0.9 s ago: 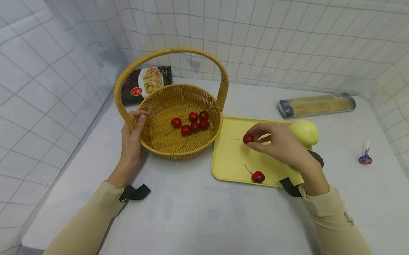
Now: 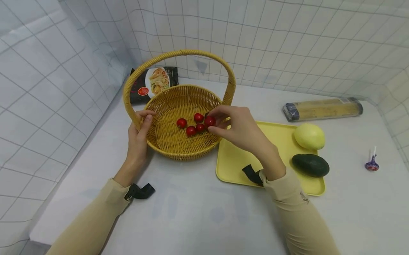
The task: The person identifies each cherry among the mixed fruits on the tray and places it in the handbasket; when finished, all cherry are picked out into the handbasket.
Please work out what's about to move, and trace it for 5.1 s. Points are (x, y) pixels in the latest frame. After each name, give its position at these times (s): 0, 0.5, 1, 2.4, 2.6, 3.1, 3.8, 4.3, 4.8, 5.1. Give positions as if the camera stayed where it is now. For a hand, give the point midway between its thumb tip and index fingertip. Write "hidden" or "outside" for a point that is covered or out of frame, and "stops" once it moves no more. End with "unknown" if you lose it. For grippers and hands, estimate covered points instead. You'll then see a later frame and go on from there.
red cherry: (210, 122) (194, 124) (179, 138) stops
red cherry: (262, 180) (262, 180) (262, 180) (262, 180) (262, 180) (262, 180) (262, 180) (261, 178) (259, 174) (259, 172)
right hand: (202, 125) (186, 126) (186, 121) (219, 128) (228, 132) (243, 152) (249, 168) (250, 178) (252, 177) (251, 174)

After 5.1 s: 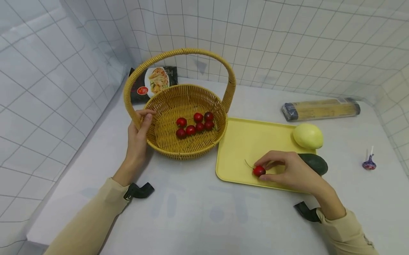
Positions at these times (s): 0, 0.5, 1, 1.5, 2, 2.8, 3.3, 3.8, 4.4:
red cherry: (259, 171) (250, 152) (228, 126) (198, 114) (192, 119) stops
right hand: (251, 173) (243, 155) (221, 130) (191, 116) (185, 120) (192, 107) (195, 107) (205, 116) (239, 127)

